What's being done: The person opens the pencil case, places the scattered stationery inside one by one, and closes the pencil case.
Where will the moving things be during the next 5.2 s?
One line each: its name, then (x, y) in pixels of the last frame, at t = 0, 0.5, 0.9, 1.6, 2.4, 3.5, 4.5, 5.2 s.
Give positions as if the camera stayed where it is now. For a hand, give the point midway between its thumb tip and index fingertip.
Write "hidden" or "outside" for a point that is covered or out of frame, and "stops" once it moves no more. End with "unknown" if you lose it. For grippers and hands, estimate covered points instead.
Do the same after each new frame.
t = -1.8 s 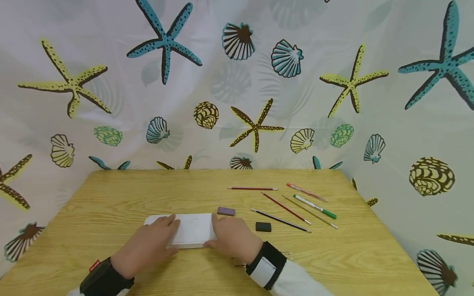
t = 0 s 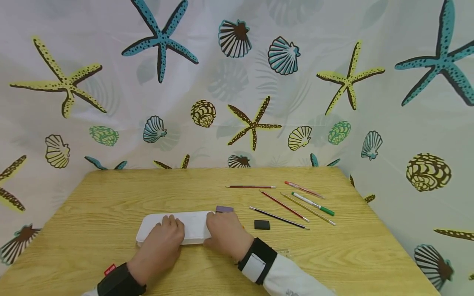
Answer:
white pencil case: (176, 229) (175, 229) (177, 231) (180, 232) (179, 232) (179, 221) stops
left hand: (182, 227) (182, 225) (181, 231) (177, 232) (177, 212) (172, 197) (172, 204) (147, 226)
right hand: (212, 230) (212, 230) (214, 228) (213, 217) (216, 225) stops

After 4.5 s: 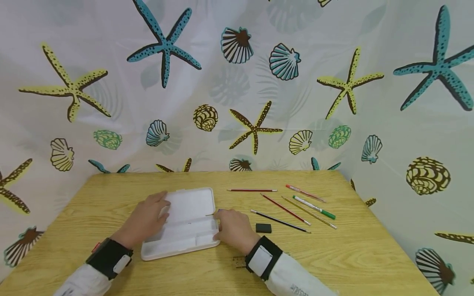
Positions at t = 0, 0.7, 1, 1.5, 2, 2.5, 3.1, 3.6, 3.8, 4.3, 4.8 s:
white pencil case: (181, 224) (181, 221) (182, 220) (182, 221) (184, 218) (186, 212) (186, 205) stops
left hand: (174, 207) (150, 228) (153, 228) (153, 228) (155, 226) (157, 221) (158, 213) stops
right hand: (216, 224) (216, 226) (217, 228) (216, 228) (219, 225) (220, 215) (220, 206) (225, 199) (229, 200) (228, 204) (228, 211)

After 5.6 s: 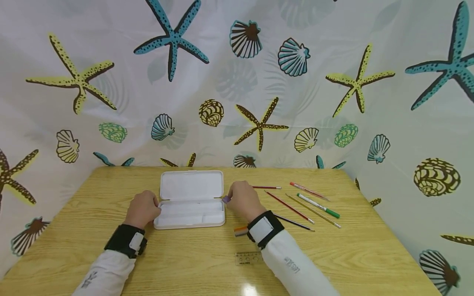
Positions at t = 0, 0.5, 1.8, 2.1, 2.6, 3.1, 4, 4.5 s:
purple eraser: (227, 200) (211, 200) (210, 219) stops
right hand: (229, 200) (216, 199) (216, 214) (216, 213) (219, 204) (237, 198) (242, 213) (236, 224)

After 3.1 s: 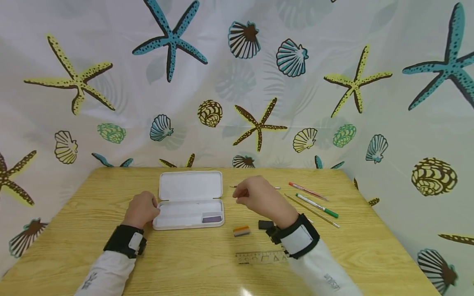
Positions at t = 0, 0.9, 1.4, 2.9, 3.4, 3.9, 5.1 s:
orange striped eraser: (241, 231) (241, 231) (240, 230) (226, 218) (205, 210) (197, 212) (191, 216)
right hand: (236, 198) (241, 213) (235, 224) (224, 218) (204, 210) (196, 213) (191, 213)

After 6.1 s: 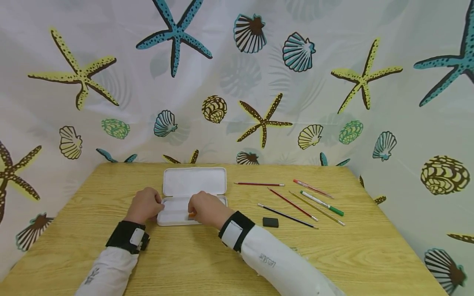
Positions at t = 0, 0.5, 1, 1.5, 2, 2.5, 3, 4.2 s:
black eraser: (270, 222) (270, 222) (270, 222) (270, 222) (270, 222) (269, 221) (268, 221) (219, 203)
right hand: (195, 212) (201, 206) (223, 195) (246, 198) (262, 208) (265, 219) (264, 219) (220, 202)

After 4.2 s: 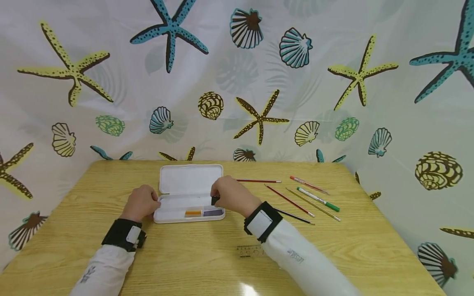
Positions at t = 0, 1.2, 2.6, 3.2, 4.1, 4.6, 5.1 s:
black eraser: (216, 201) (175, 209) (173, 214) stops
right hand: (216, 200) (177, 207) (177, 208) (180, 206) (203, 206) (224, 213) (250, 223)

